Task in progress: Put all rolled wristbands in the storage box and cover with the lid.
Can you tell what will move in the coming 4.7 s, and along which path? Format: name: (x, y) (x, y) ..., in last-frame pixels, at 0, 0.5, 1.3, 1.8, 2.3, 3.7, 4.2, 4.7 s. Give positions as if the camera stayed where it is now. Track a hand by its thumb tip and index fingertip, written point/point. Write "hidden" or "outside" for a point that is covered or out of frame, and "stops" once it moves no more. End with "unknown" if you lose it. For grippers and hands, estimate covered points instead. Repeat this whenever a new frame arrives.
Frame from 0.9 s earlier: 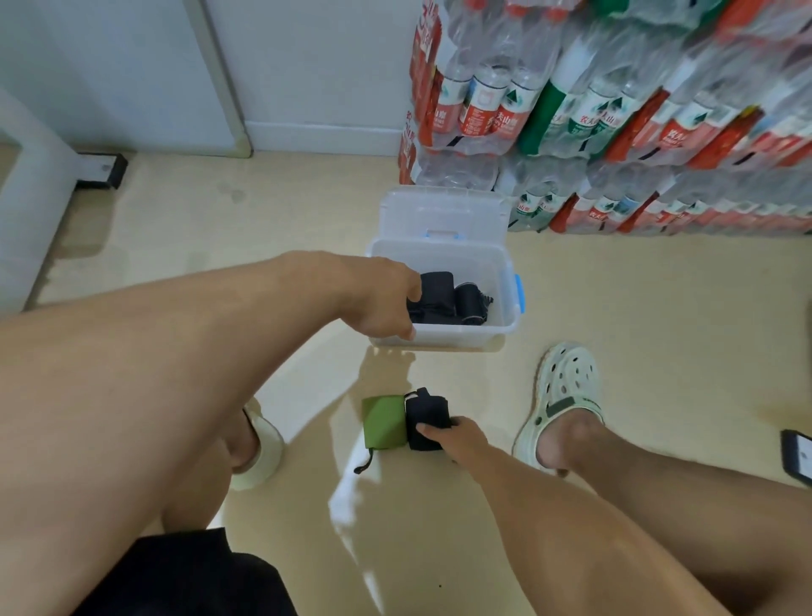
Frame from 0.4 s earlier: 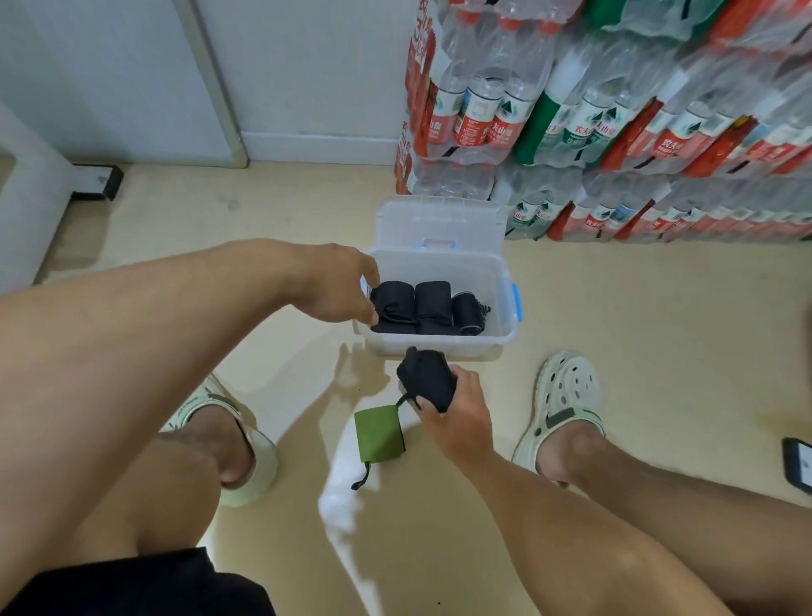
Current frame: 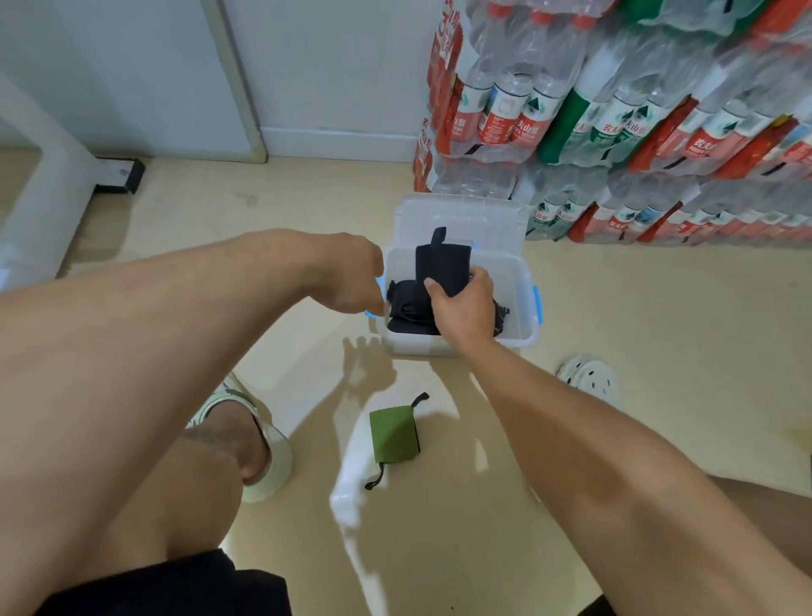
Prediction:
black rolled wristband: (443, 268) (430, 285) (439, 290) stops
green rolled wristband: (395, 434) (395, 434) (395, 434) (379, 434) (371, 358) (483, 304) stops
left hand: (389, 303)/(376, 270) (390, 308)/(377, 289) (415, 315)/(397, 295) (403, 314)/(385, 297) (411, 304)/(394, 282) (456, 311)/(442, 289) (430, 284)/(429, 256) (384, 283)/(378, 289)
right hand: (427, 281)/(458, 276) (430, 292)/(450, 300) (412, 365)/(405, 359) (370, 439)/(395, 423) (369, 376)/(390, 341) (505, 276)/(500, 264) (477, 215)/(476, 189) (479, 216)/(481, 199)

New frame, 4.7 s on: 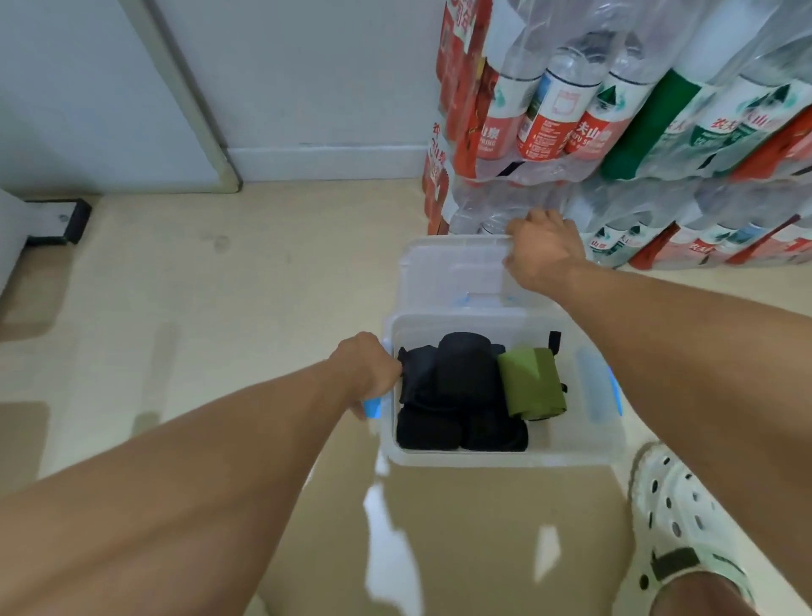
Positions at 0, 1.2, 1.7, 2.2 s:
clear plastic storage box: (499, 390) (493, 404) (494, 399) (453, 341)
clear lid with blue handle: (480, 276) (497, 384) (498, 378) (455, 312)
left hand: (390, 367)/(382, 371) (406, 419)/(389, 378) (413, 404)/(382, 384) (361, 324)/(345, 314)
right hand: (517, 255)/(517, 230) (592, 373)/(627, 367) (591, 373)/(589, 380) (544, 314)/(553, 297)

